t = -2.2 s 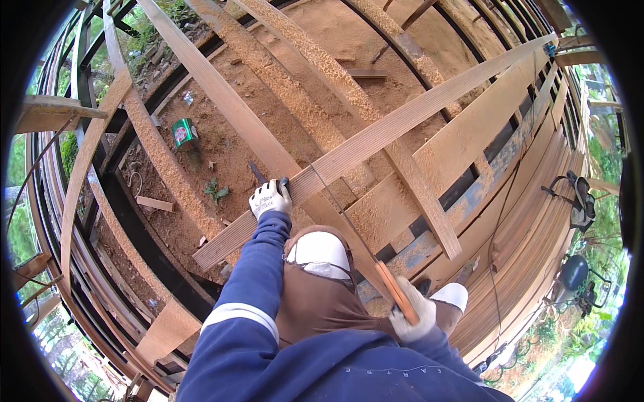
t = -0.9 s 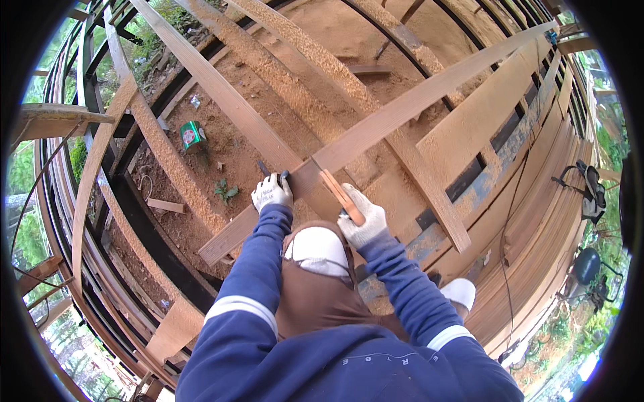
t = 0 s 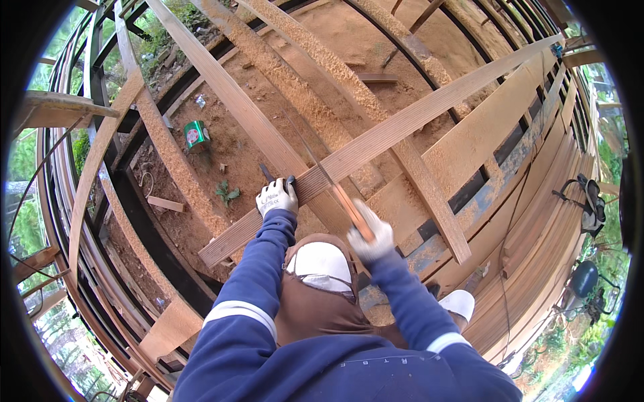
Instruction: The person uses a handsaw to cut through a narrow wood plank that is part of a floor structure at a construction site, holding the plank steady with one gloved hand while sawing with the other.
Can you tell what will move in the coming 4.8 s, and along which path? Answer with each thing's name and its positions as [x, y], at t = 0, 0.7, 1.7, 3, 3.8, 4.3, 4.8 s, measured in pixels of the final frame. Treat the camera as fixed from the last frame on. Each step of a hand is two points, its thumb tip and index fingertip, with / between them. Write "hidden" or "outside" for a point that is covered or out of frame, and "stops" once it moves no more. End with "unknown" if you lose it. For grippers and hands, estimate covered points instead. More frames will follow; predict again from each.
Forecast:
handsaw with orange wooden handle: [328, 179] [340, 206] [344, 211] [334, 192] [362, 231] [374, 250] [373, 246]
long narrow grooved wood plank: [392, 130] [387, 127] [385, 127] [390, 127] [381, 123] [379, 126] [383, 128]
left hand: [289, 181]/[283, 183] [285, 184]/[279, 186] [285, 181]/[279, 185] [286, 179]/[279, 181] [289, 177]/[271, 177] [300, 201]/[273, 174] [302, 205]/[276, 178]
right hand: [359, 237]/[364, 211] [368, 261]/[373, 232] [374, 263]/[377, 235] [365, 243]/[368, 216] [385, 284]/[391, 255] [401, 302]/[407, 272] [402, 296]/[401, 270]

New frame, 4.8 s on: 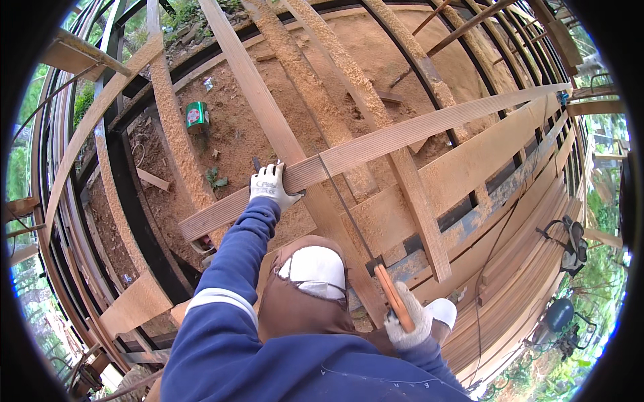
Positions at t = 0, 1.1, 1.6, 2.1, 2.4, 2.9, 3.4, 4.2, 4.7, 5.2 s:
handsaw with orange wooden handle: [366, 246] [349, 210] [345, 208] [341, 198] [355, 233] [360, 238] [360, 242] [332, 166] stops
long narrow grooved wood plank: [392, 138] [392, 138] [380, 139] [370, 138] [368, 132] [368, 132] [370, 133] [375, 138] [382, 141] [391, 138]
left hand: [299, 196]/[279, 165] [298, 197]/[278, 166] [291, 195]/[272, 165] [285, 191]/[268, 161] [281, 190]/[264, 159] [279, 189]/[262, 159] [283, 189]/[265, 159] [285, 191]/[269, 160] [294, 192]/[277, 160] [300, 191]/[282, 159]
right hand: [387, 302]/[391, 274] [369, 263]/[375, 231] [361, 265]/[369, 232] [356, 261]/[365, 226] [368, 292]/[381, 257] [380, 297]/[388, 265] [374, 292]/[385, 261] [339, 226]/[351, 195] [344, 225]/[351, 197] [354, 230]/[360, 201]

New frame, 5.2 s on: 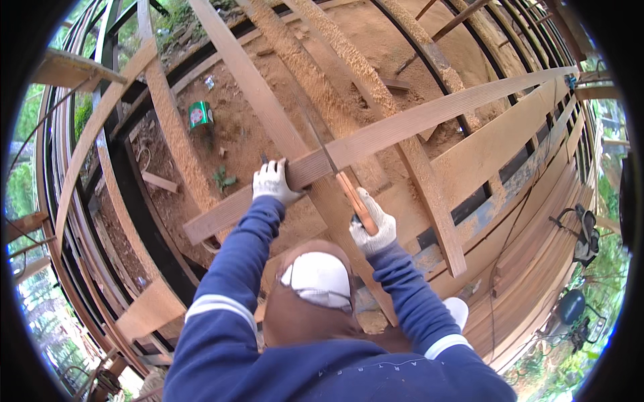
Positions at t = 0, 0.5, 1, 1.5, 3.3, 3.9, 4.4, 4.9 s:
handsaw with orange wooden handle: [333, 167] [332, 163] [327, 146] [329, 149] [364, 247] [334, 173] [327, 162] [337, 181]
left hand: [304, 192]/[283, 160] [303, 192]/[282, 159] [306, 190]/[284, 157] [306, 188]/[284, 157] [289, 189]/[270, 159] [301, 185]/[279, 154] stops
right hand: [362, 230]/[367, 200] [360, 226]/[366, 196] [354, 210]/[361, 182] [355, 213]/[362, 185] [390, 292]/[389, 262] [358, 229]/[367, 206] [351, 229]/[361, 203] [363, 246]/[372, 220]

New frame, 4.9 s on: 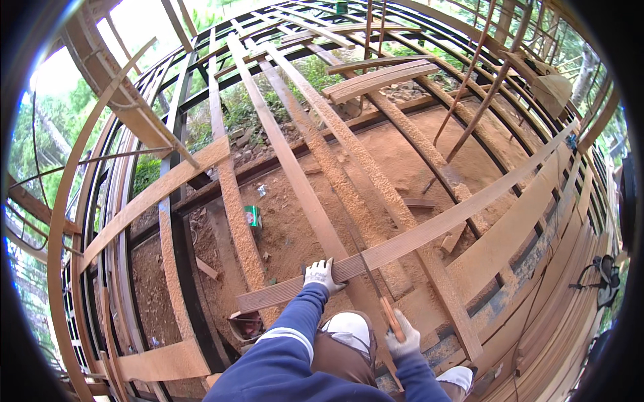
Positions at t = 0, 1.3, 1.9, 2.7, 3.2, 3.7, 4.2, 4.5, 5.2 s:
handsaw with orange wooden handle: [374, 283] [389, 320] [375, 276] [390, 326] [391, 318] [391, 315] [417, 292] [422, 309] [397, 306]
left hand: [347, 285]/[330, 259] [333, 287]/[319, 261] [334, 286]/[321, 260] [331, 285]/[317, 260] [340, 286]/[324, 260] [342, 284]/[325, 259] [329, 288]/[317, 256] [312, 292]/[299, 265] [322, 291]/[316, 271]
right hand: [391, 334]/[400, 314] [400, 359]/[408, 334] [385, 323]/[394, 298] [403, 369]/[410, 341] [406, 357]/[411, 332] [408, 353]/[413, 331] [425, 351]/[443, 326] [430, 358]/[446, 335] [414, 357]/[425, 333]

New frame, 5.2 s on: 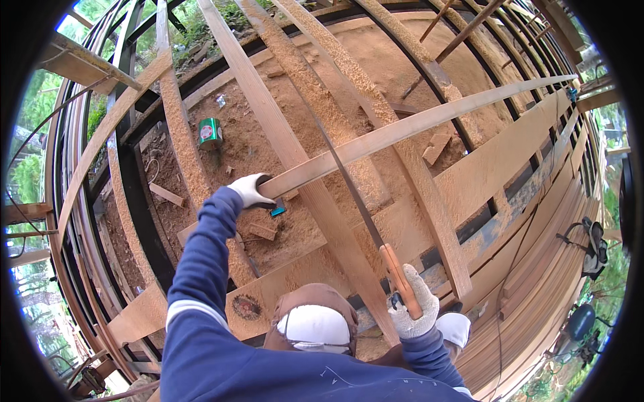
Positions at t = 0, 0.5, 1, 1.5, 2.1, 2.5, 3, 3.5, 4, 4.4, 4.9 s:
handsaw with orange wooden handle: [370, 226] [360, 220] [350, 210] [352, 215] [363, 236] [356, 224] [356, 230] [363, 249] [369, 255] [357, 234] [362, 245]
long narrow grooved wood plank: [384, 138] [383, 137] [385, 136] [387, 132] [390, 129] [386, 128] [384, 129] [385, 126] [389, 128] [385, 124] [384, 123]
left hand: [276, 205]/[269, 181] [301, 192]/[286, 176] [300, 195]/[286, 177] [299, 193]/[285, 176] [298, 189]/[283, 171] [296, 189]/[280, 170] [296, 189]/[280, 170] [296, 186]/[280, 168] [297, 188]/[281, 168] [293, 183]/[277, 166] [294, 181]/[278, 164]
right hand: [394, 298]/[408, 267] [389, 295]/[401, 259] [384, 281]/[391, 242] [381, 281]/[388, 245] [386, 296]/[392, 259] [377, 288]/[385, 251] [379, 290]/[390, 255] [385, 302]/[393, 268] [386, 307]/[394, 276] [379, 297]/[388, 266] [387, 304]/[397, 272]

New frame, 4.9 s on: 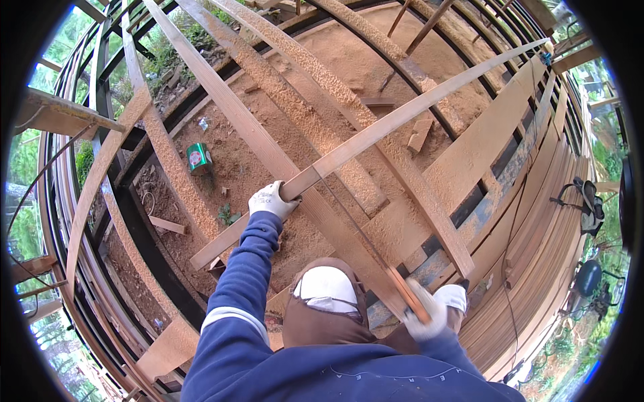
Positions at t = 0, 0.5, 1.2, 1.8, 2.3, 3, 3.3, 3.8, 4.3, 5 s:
handsaw with orange wooden handle: [373, 251] [363, 209] [396, 225] [389, 227] [367, 227] [369, 233] [368, 236] [369, 232] [361, 221] [344, 188]
long narrow grooved wood plank: [376, 132] [378, 127] [386, 137] [389, 140] [384, 132] [384, 137] [384, 136] [384, 138] [384, 138] [390, 137]
left hand: [300, 199]/[282, 184] [297, 195]/[279, 180] [296, 211]/[274, 196] [293, 230]/[277, 199] [287, 208]/[285, 198] [315, 170]/[309, 175] [315, 171]/[308, 175] [316, 172]/[310, 176] [316, 173]/[310, 176] [320, 171]/[315, 174]
right hand: [402, 299]/[408, 270] [396, 273]/[402, 244] [413, 284]/[424, 260] [411, 288]/[420, 262] [392, 285]/[401, 256] [397, 290]/[402, 260] [394, 291]/[401, 261] [394, 285]/[397, 256] [389, 276]/[391, 243] [373, 245]/[376, 214]

